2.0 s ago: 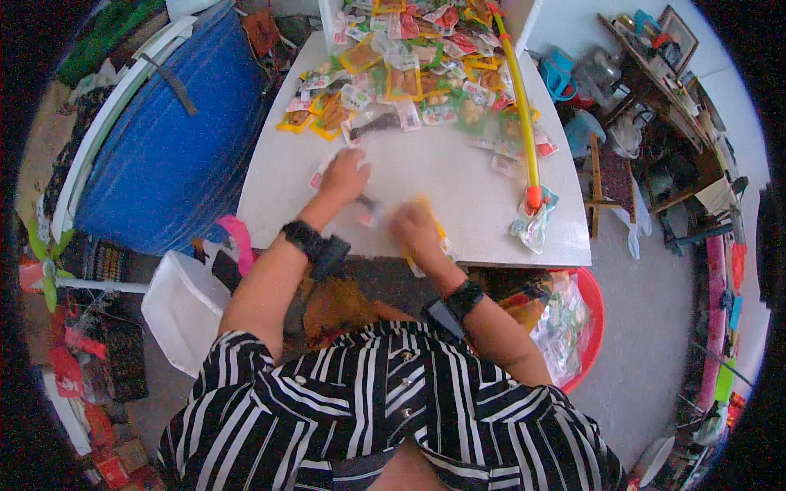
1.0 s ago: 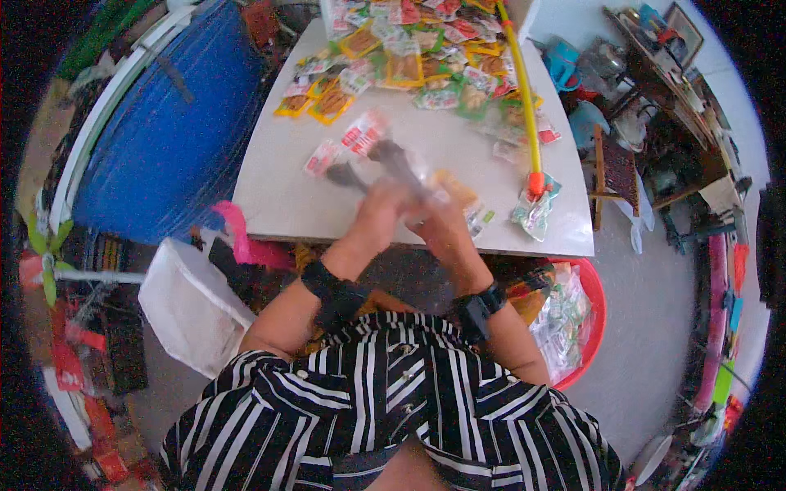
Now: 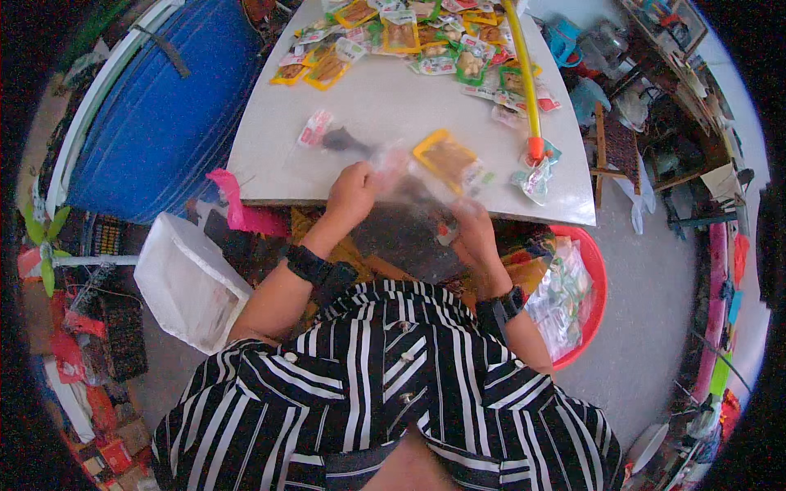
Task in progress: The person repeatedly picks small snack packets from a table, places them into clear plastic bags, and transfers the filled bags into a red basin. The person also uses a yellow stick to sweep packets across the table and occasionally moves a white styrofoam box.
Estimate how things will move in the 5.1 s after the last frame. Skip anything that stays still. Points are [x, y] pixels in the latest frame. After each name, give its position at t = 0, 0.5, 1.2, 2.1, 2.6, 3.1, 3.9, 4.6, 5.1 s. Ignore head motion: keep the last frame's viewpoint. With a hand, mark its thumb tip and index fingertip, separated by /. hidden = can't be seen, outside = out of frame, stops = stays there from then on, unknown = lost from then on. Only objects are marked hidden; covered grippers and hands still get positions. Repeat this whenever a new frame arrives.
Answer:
yellow stick with orange ends: [526, 64] [526, 64] [526, 64] [526, 64] [526, 64] [526, 64] [519, 38] [518, 79] [509, 123]
dark drumstick packet with red label: [338, 139] [338, 139] [346, 146] [462, 179] [572, 306] hidden hidden hidden hidden
dark drumstick packet with red label: [414, 190] [358, 167] [328, 164] [423, 188] [544, 312] hidden hidden hidden hidden
clear plastic bag: [394, 190] [364, 174] [350, 160] [422, 183] [552, 309] [539, 308] hidden hidden hidden
left hand: [373, 175]/[369, 177] [382, 184]/[377, 182] [378, 205]/[379, 193] [363, 236]/[365, 217] [338, 246]/[339, 235] [329, 258]/[327, 251] [340, 258]/[336, 244] stops
right hand: [455, 206]/[449, 199] [394, 188]/[400, 188] [396, 204]/[396, 203] [462, 205]/[458, 196] [566, 342]/[569, 340] [555, 345]/[555, 345] [524, 136]/[538, 127] [505, 160]/[520, 143] [491, 248]/[511, 222]

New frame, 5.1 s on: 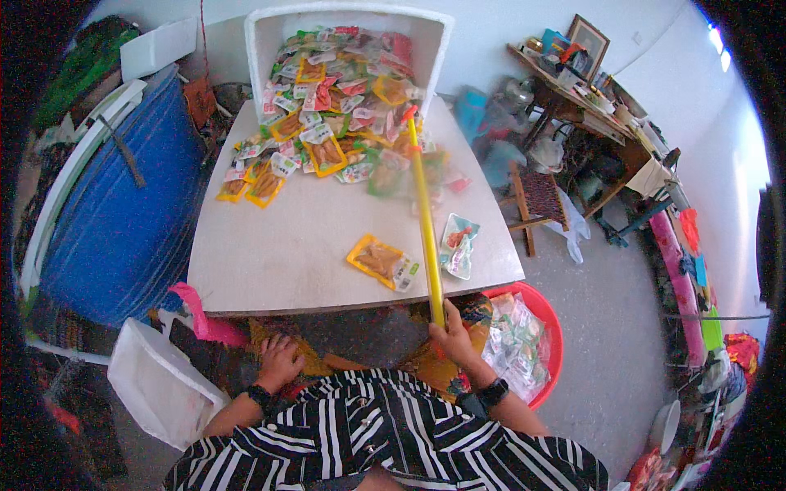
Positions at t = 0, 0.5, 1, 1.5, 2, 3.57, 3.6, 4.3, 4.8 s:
yellow stick with orange ends: [425, 215] [441, 232] [421, 176] [421, 212] [428, 234] [285, 186] [282, 185] [317, 260] [279, 213]
right hand: [431, 325]/[445, 299] [456, 360]/[470, 334] [422, 248]/[433, 230] [431, 316]/[441, 292] [449, 349]/[460, 327] [348, 261]/[348, 235] [339, 256]/[340, 231] [424, 359]/[419, 331] [353, 278]/[349, 254]

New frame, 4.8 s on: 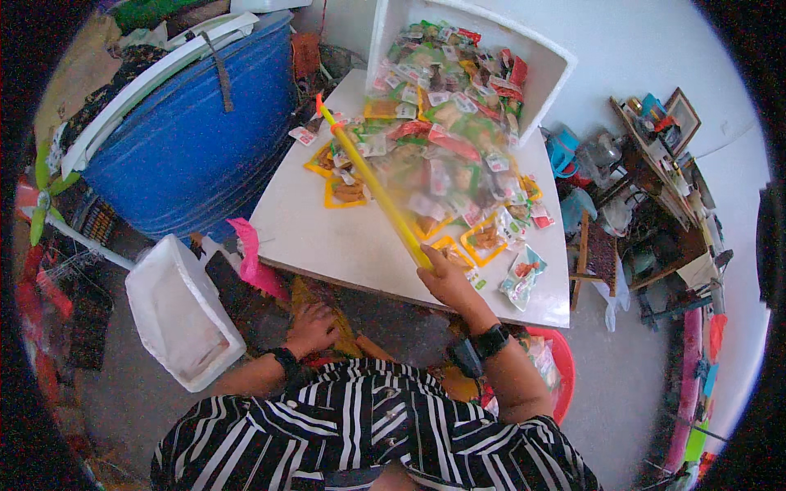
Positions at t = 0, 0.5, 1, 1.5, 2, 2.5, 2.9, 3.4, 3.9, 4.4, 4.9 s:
yellow stick with orange ends: [373, 187] [399, 231] [465, 183] [478, 205] [478, 236] [511, 188] [494, 204] [489, 233] [531, 173] [534, 182] [535, 178]
right hand: [422, 273]/[425, 249] [473, 349]/[472, 325] [487, 309]/[498, 283] [490, 313]/[499, 292] [486, 362]/[498, 338] [508, 291]/[519, 273] [503, 309]/[513, 289] [505, 353]/[514, 330] [524, 272]/[538, 257] [535, 245]/[545, 239] [514, 274]/[520, 265]

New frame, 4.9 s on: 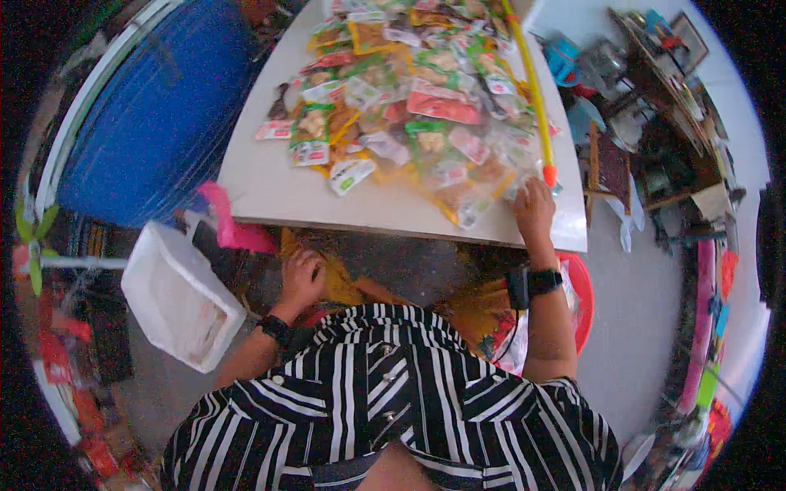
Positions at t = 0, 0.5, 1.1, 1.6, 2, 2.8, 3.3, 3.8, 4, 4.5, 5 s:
clear plastic bag: hidden hidden hidden [146, 275] [293, 149] [352, 169] [353, 171] [362, 187] [360, 187] [352, 180] [328, 177]
green-edged snack packet: [434, 149] [434, 149] [434, 149] [434, 149] [434, 149] [413, 167] [398, 204] [371, 191] [366, 190] [347, 180] [316, 181]
left hand: [320, 272]/[315, 260] [191, 303]/[182, 297] [192, 331]/[189, 331] [145, 284]/[146, 283] [311, 175]/[304, 163] [360, 185]/[356, 186] [355, 181]/[353, 181] [362, 196]/[360, 191] [360, 199]/[356, 188] stops
right hand: [521, 192]/[527, 182] [481, 211]/[487, 199] [480, 210]/[482, 202] [479, 210]/[484, 201] [445, 177]/[461, 163] [431, 193]/[431, 186] [426, 212]/[424, 186] [401, 194]/[402, 181] [403, 204]/[412, 201] [384, 184]/[386, 170] [375, 181]/[376, 180]

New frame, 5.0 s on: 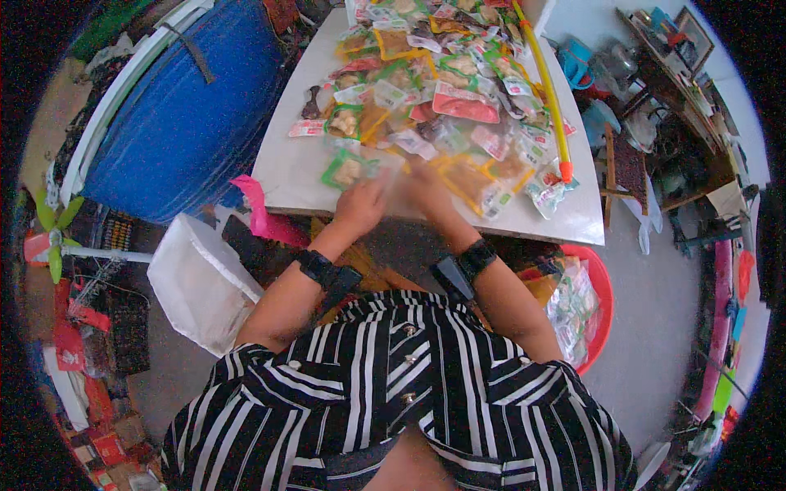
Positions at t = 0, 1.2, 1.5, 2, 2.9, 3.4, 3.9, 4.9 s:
clear plastic bag: [360, 171] [356, 180] [356, 180] [360, 172] [353, 173] [362, 179] [363, 185] [335, 164]
green-edged snack packet: [351, 171] [350, 177] [350, 177] [350, 175] [342, 175] [345, 176] [346, 179] [335, 167]
green-edged snack packet: [343, 124] [350, 107] [391, 139] [435, 176] [405, 177] [391, 187] [372, 183] [339, 159]
left hand: [384, 193]/[384, 178] [340, 88]/[346, 88] [380, 136]/[386, 134] [380, 198]/[373, 194] [365, 186]/[362, 183] [378, 190]/[372, 191] [378, 207]/[376, 205] [311, 177]/[313, 167]
right hand: [404, 176]/[404, 175] [415, 178]/[421, 156] [407, 177]/[399, 157] [454, 186]/[451, 179] [429, 194]/[422, 189] [412, 189]/[406, 185] [403, 188]/[411, 195] [406, 164]/[407, 159]

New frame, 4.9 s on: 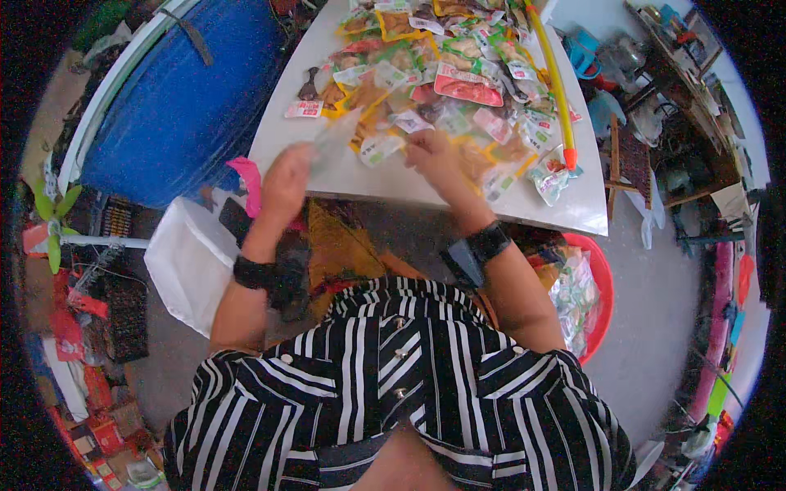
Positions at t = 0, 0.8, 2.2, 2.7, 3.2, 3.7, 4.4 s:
clear plastic bag: [332, 147] [496, 254] [573, 295] hidden hidden hidden hidden
green-edged snack packet: [329, 150] [546, 271] hidden hidden hidden hidden hidden
green-edged snack packet: [335, 142] [492, 258] hidden hidden hidden hidden hidden
clear plastic bag: hidden hidden hidden hidden hidden [205, 305] [270, 172]
left hand: [307, 162]/[309, 151] [394, 204]/[408, 198] [272, 253]/[270, 246] [215, 295]/[210, 290] [214, 306]/[213, 301] [206, 295]/[205, 296] [282, 155]/[286, 156]
right hand: [407, 148]/[407, 144] [516, 254]/[522, 247] [559, 282]/[560, 280] [555, 265]/[561, 258] [555, 265]/[559, 257] [556, 263]/[557, 255] [435, 185]/[433, 180]

